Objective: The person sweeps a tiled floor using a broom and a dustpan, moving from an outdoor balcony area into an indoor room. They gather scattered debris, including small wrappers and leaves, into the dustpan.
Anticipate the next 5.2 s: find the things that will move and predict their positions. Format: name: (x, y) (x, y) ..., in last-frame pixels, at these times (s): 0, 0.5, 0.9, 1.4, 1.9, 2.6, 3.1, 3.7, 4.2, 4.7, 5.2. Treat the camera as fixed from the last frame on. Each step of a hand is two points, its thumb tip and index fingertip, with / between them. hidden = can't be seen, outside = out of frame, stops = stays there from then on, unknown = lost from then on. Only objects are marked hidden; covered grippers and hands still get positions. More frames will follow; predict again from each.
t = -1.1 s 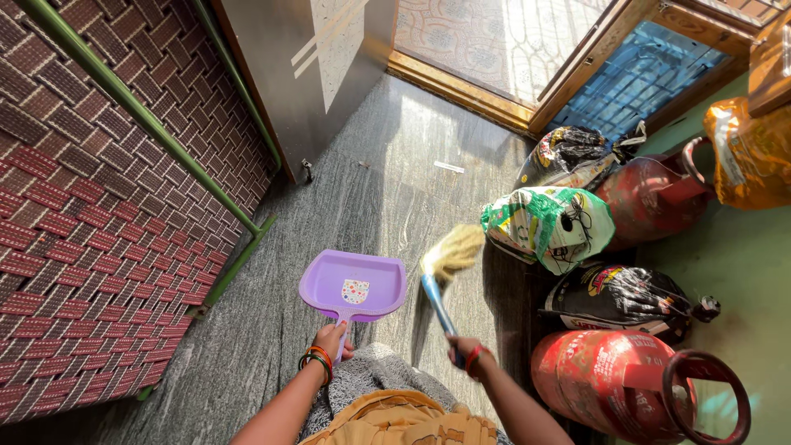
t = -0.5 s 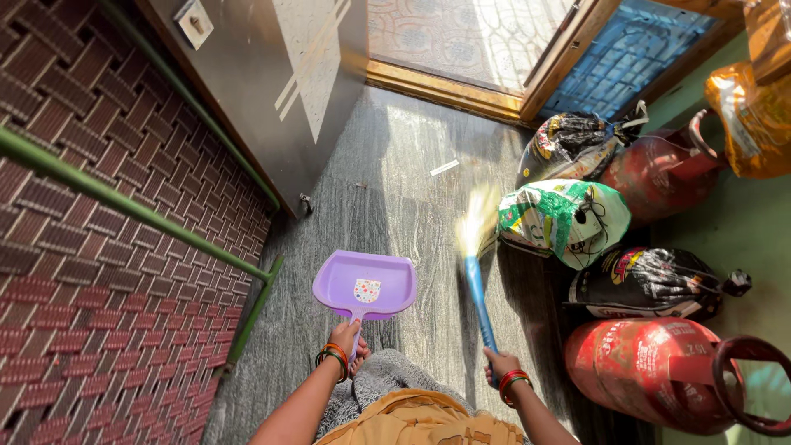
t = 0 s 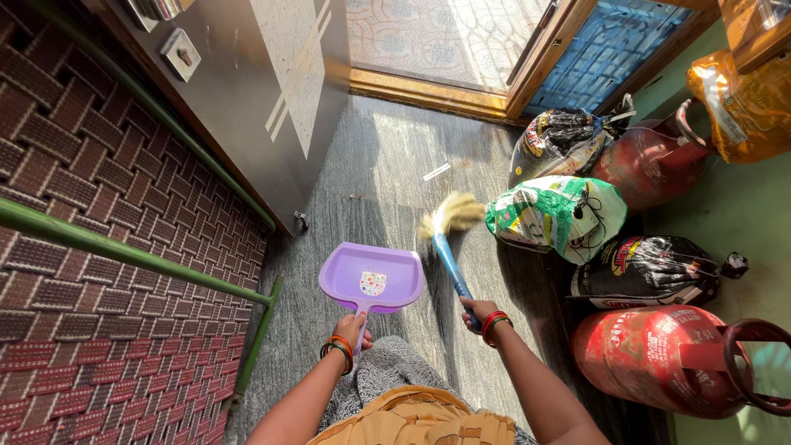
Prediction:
purple plastic dustpan: (372, 279) (365, 272) (359, 271) (390, 244) (402, 243) (417, 232) (434, 229) (424, 231) (429, 228) (430, 214) (421, 183)
grass broom with blue handle: (444, 251) (405, 302) (416, 262) (444, 246) (470, 220) (510, 242) (510, 183) (471, 190) (487, 232) (479, 158) (463, 216)
white paper strip wrapper: (436, 172) (436, 172) (436, 172) (436, 172) (436, 172) (436, 172) hidden hidden hidden (469, 95) hidden
left hand: (363, 312)/(367, 322) (358, 301)/(362, 313) (356, 298)/(362, 310) (388, 273)/(391, 283) (399, 271)/(403, 282) (414, 261)/(419, 269) (430, 257)/(434, 269) (422, 261)/(427, 271) (429, 257)/(433, 266) (429, 242)/(432, 250) (418, 208)/(420, 218)
right hand: (457, 295)/(461, 306) (475, 372)/(457, 356) (478, 295)/(470, 298) (501, 309)/(493, 308) (523, 258)/(533, 268) (580, 276)/(591, 282) (567, 271)/(574, 257) (492, 227)/(496, 233) (511, 280)/(512, 286) (506, 223)/(510, 228) (471, 266)/(477, 272)

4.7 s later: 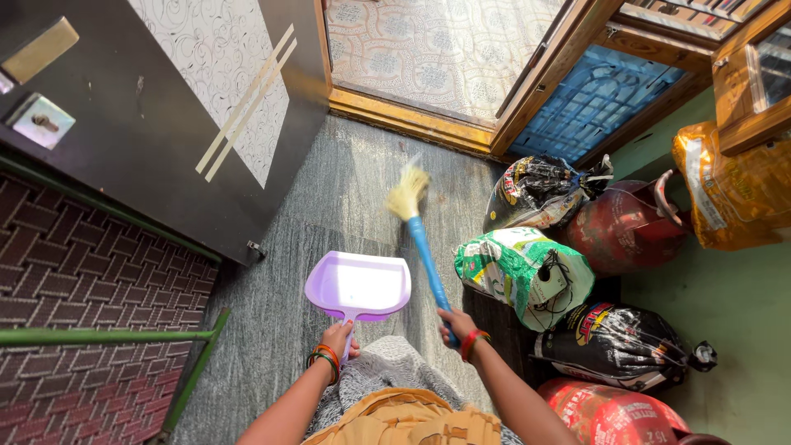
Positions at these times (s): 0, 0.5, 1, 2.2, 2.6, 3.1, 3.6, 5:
purple plastic dustpan: (357, 287) (354, 250) (353, 219) (339, 213) (335, 220) (337, 221) (352, 220) (344, 170)
grass broom with blue handle: (417, 231) (402, 285) (442, 187) (385, 238) (389, 224) (461, 136) (419, 177) (415, 151)
left hand: (351, 319)/(355, 328) (344, 279)/(347, 290) (340, 246)/(340, 257) (334, 241)/(338, 253) (330, 250)/(336, 260) (333, 253)/(339, 263) (347, 250)/(353, 260) (332, 195)/(334, 207)
right hand: (437, 308)/(441, 313) (399, 346)/(406, 352) (445, 259)/(446, 267) (420, 276)/(412, 271) (440, 263)/(425, 259) (477, 224)/(475, 216) (427, 220)/(423, 211) (413, 202)/(413, 193)

